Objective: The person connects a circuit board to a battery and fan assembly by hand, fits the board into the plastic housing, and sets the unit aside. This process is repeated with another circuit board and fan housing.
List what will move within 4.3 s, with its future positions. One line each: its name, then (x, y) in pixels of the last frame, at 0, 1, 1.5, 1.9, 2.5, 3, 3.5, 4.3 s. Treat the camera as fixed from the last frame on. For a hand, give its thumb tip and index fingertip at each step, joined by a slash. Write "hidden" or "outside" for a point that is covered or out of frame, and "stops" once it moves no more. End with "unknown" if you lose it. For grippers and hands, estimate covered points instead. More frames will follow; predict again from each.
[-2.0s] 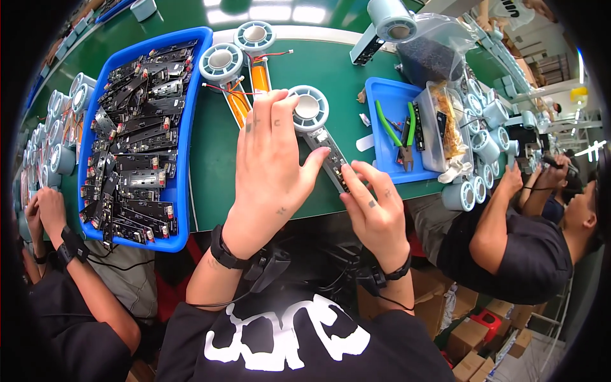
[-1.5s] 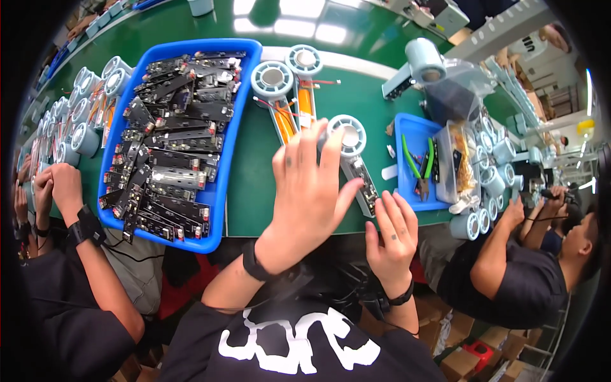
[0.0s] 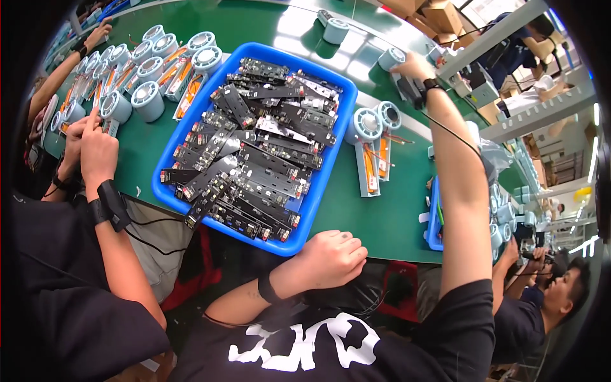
light blue fan with fitted circuit board: (396, 67) (460, 107) stops
light blue fan housing with orange battery: (367, 146) (367, 146) (399, 142) (392, 198) (400, 193) stops
narrow black circuit board: hidden (357, 208) (367, 216) (379, 208) (400, 200) stops
left hand: (363, 259)/(359, 255) (363, 219)/(362, 193) (372, 230)/(374, 204) (385, 222)/(380, 192) (407, 203)/(404, 183) (404, 205)/(404, 185) (402, 206)/(406, 191) (398, 204)/(406, 193)
right hand: (393, 66)/(404, 63) (386, 233)/(392, 228) (404, 183)/(415, 193) (389, 238)/(404, 243) (414, 202)/(421, 191) (413, 199)/(419, 192) (411, 202)/(418, 197) (409, 204)/(415, 198)

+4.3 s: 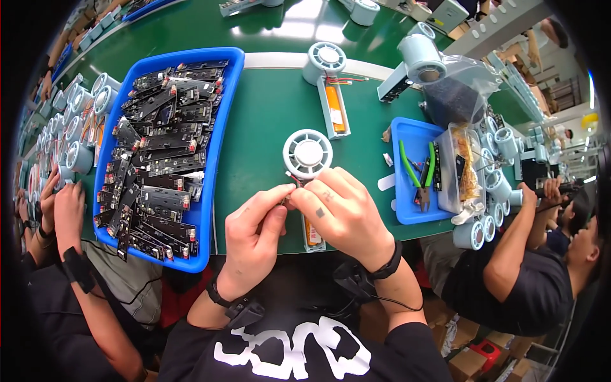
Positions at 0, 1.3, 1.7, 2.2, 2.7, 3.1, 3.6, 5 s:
narrow black circuit board: (284, 202) (285, 204) (290, 203) (318, 237) (355, 242) (348, 234) (365, 199) (340, 203)
left hand: (282, 206)/(291, 187) (281, 214)/(287, 191) (288, 214)/(292, 190) (299, 233)/(310, 214) (339, 201)/(346, 191) (353, 201)/(355, 195) (335, 201)/(337, 192) (325, 197)/(318, 194)
right hand: (302, 201)/(301, 194) (291, 201)/(293, 190) (298, 202)/(300, 185) (316, 244)/(328, 218) (356, 241)/(350, 219) (360, 238)/(352, 220) (362, 211)/(359, 182) (332, 214)/(335, 189)

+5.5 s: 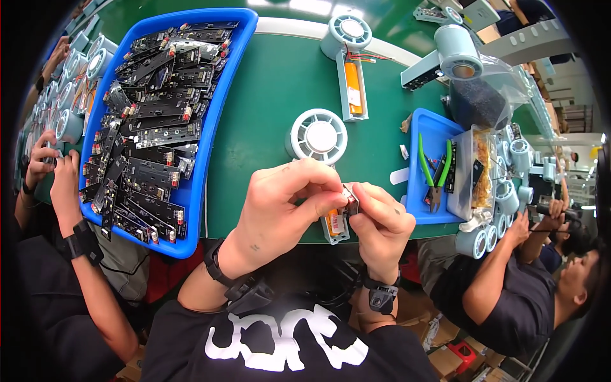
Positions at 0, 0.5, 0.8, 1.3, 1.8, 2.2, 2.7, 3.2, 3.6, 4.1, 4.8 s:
narrow black circuit board: (352, 202) (359, 213) (354, 219) (386, 204) (389, 206) (384, 206) (371, 220) (366, 219) (367, 218) (364, 217) (361, 212)
left hand: (338, 192)/(333, 187) (345, 206)/(357, 193) (341, 207)/(356, 196) (323, 195)/(318, 176) (331, 180)/(317, 174) (357, 206)/(358, 205) (353, 210)/(358, 209) (344, 213)/(352, 208) (341, 216)/(348, 206) stops
right hand: (344, 215)/(349, 185) (349, 227)/(358, 198) (351, 227)/(352, 197) (380, 208)/(384, 175) (383, 216)/(392, 184) (373, 216)/(391, 189) (355, 230)/(377, 210) (354, 230)/(371, 213) (352, 229)/(369, 212) (355, 227)/(367, 209) (351, 225)/(365, 203)

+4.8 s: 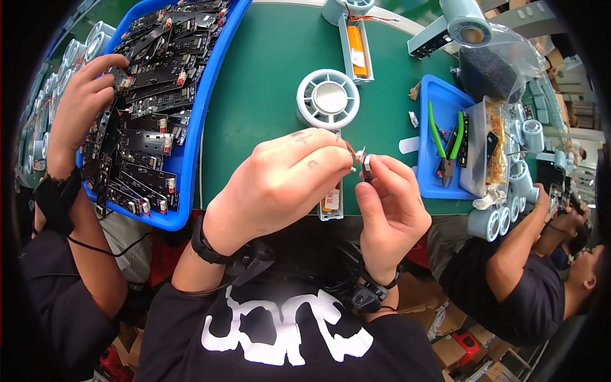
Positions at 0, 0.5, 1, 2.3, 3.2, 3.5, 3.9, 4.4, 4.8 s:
narrow black circuit board: (367, 170) (365, 172) (368, 167) (364, 180) (376, 158) (370, 173) (353, 171) (347, 170) (353, 173)
left hand: (342, 169)/(346, 157) (342, 160)/(342, 152) (343, 154)/(344, 148) (324, 178)/(351, 157) (332, 151)/(334, 143) (325, 143)/(324, 135) (313, 154)/(319, 136) (308, 183)/(317, 147) (295, 207)/(315, 160)
right hand: (355, 186)/(370, 159) (353, 188)/(369, 160) (358, 180)/(371, 154) (358, 191)/(361, 164) (357, 166)/(362, 141) (353, 171)/(365, 151) (343, 166)/(351, 148) (337, 166)/(342, 143) (345, 167)/(350, 142)

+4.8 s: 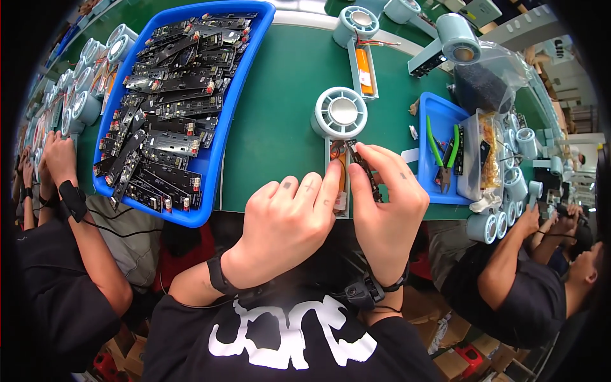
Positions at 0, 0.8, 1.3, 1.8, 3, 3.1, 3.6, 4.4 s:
light blue fan housing with orange battery: (339, 142) (339, 142) (339, 142) (339, 142) (332, 131) (333, 120) outside outside
narrow black circuit board: (366, 172) (365, 168) (357, 172) (343, 167) (330, 150) (329, 137) (360, 94) outside
left hand: (315, 202)/(334, 162) (315, 189)/(335, 146) (311, 185)/(326, 149) (290, 169)/(309, 138) (277, 177)/(296, 153) (274, 171)/(289, 145) (261, 188)/(271, 162) (296, 202)/(313, 186)
right hand: (359, 167)/(363, 146) (360, 163)/(363, 140) (348, 168)/(352, 143) (327, 161)/(332, 137) (310, 158)/(320, 130) (308, 153)/(316, 119) (255, 22)/outside (152, 57)/(164, 42)

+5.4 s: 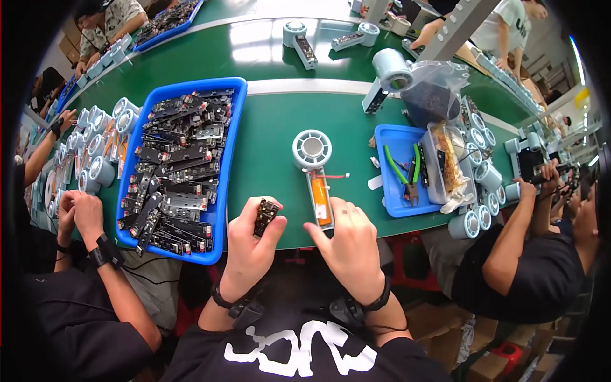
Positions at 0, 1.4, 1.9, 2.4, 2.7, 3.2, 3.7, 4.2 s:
narrow black circuit board: (264, 217) (275, 213) (296, 208) (278, 196) (281, 190) (294, 188) stops
left hand: (282, 216)/(278, 197) (272, 207)/(268, 177) (295, 235)/(296, 194) (287, 205)/(284, 166) (284, 194)/(287, 167) (293, 197)/(297, 174) (297, 197)/(297, 172) (294, 201)/(299, 178)
right hand: (317, 217)/(331, 202) (317, 175)/(321, 168) (312, 180)/(312, 171) (313, 183)/(313, 166) (324, 175)/(330, 160) (308, 180)/(307, 173) (306, 184)/(307, 177) (305, 187)/(307, 180)

